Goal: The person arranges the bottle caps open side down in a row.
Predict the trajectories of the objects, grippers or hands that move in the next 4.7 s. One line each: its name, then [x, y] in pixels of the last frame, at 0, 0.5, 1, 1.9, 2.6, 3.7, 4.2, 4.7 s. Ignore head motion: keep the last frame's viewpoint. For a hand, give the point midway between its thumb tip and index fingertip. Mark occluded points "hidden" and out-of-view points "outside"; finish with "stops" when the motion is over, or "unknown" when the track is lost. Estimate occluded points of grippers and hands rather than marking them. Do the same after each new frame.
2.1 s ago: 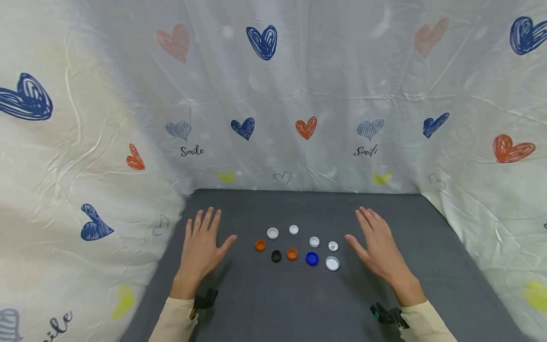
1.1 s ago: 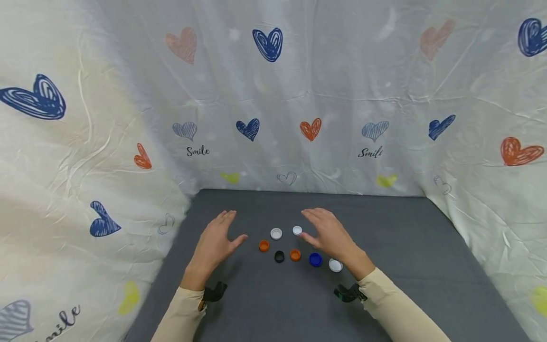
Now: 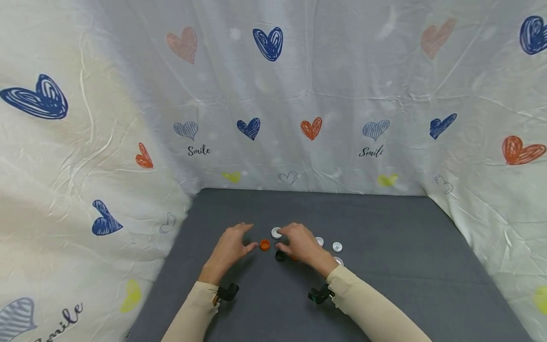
orange bottle cap: [265, 245] [265, 245] [265, 245] [265, 244] [273, 244] [285, 254] stops
left hand: [254, 236] [257, 240] [260, 242] [263, 244] [271, 245] [283, 256] stops
right hand: [274, 239] [270, 246] [268, 248] [268, 246] [272, 244] [286, 257] stops

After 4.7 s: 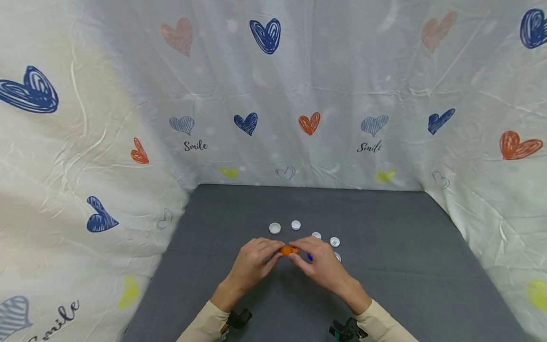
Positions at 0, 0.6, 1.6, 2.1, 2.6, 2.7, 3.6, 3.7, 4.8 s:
orange bottle cap: [286, 251] [286, 252] [284, 254] [268, 263] [254, 269] [253, 270] [249, 277] stops
left hand: [281, 252] [283, 254] [280, 256] [266, 265] [252, 271] [251, 272] [247, 277] [246, 277] [260, 245]
right hand: [287, 251] [287, 254] [284, 257] [267, 265] [254, 271] [252, 272] [250, 278] [250, 277] [274, 244]

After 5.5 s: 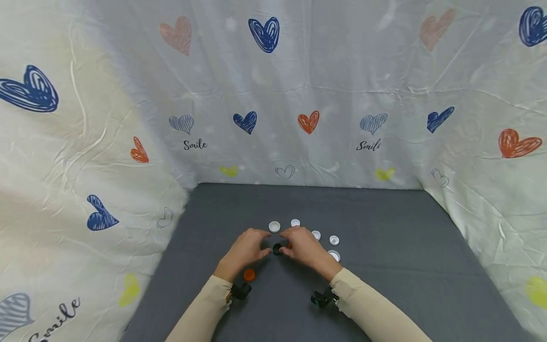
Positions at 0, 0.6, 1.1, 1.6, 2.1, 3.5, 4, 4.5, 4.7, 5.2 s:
black bottle cap: [277, 249] [277, 249] [277, 248] [277, 248] [279, 243] [292, 243] stops
left hand: [270, 243] [273, 247] [273, 251] [273, 251] [278, 245] [289, 245] stops
right hand: [277, 243] [279, 247] [278, 251] [277, 250] [280, 245] [292, 245] stops

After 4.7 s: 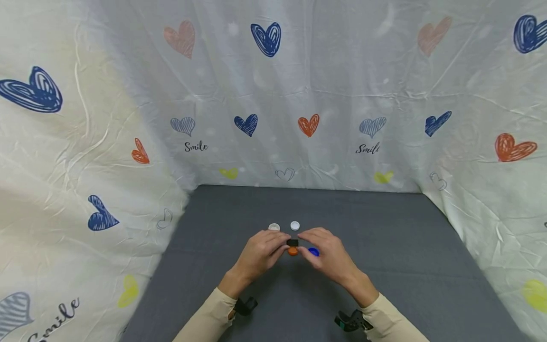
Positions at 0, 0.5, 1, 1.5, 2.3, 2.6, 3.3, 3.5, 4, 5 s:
black bottle cap: [292, 242] [291, 243] [292, 246] [293, 246] [278, 261] [273, 267] [270, 278] stops
left hand: [288, 244] [286, 244] [287, 245] [289, 248] [275, 262] [270, 268] [267, 279] [267, 280] [266, 281] [267, 260]
right hand: [296, 245] [293, 247] [292, 248] [293, 249] [278, 263] [274, 269] [270, 280] [270, 281] [269, 282] [286, 255]

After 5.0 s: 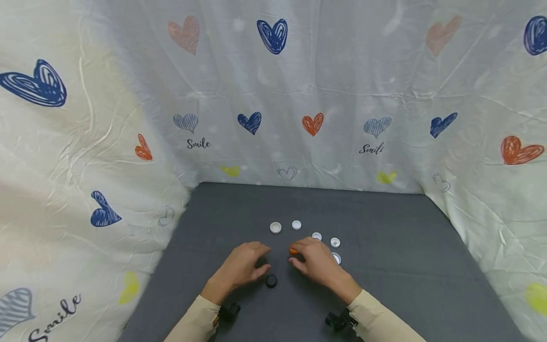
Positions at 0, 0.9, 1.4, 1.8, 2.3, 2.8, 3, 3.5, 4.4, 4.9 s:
orange bottle cap: [293, 250] [293, 250] [293, 250] [293, 250] [294, 248] [295, 248] [295, 248] [297, 245] [298, 237] [298, 237]
left hand: [269, 259] [284, 241] [288, 244] [290, 248] [290, 252] [288, 251] [288, 251] [293, 246] [296, 237] [295, 238]
right hand: [288, 255] [302, 242] [302, 244] [299, 248] [298, 250] [296, 251] [296, 250] [297, 247] [297, 238] [298, 239]

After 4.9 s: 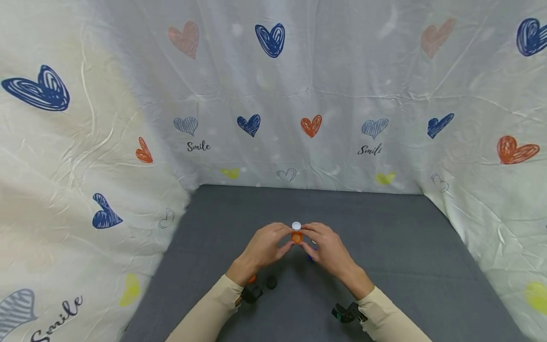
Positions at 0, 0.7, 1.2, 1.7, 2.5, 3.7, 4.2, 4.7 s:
orange bottle cap: [297, 237] [298, 237] [299, 234] [296, 234] [295, 237] [299, 248] [299, 265] [294, 280]
left hand: [294, 239] [294, 238] [293, 236] [292, 236] [291, 239] [296, 251] [296, 266] [290, 282]
right hand: [297, 239] [297, 239] [298, 237] [298, 235] [297, 239] [300, 251] [299, 267] [294, 283]

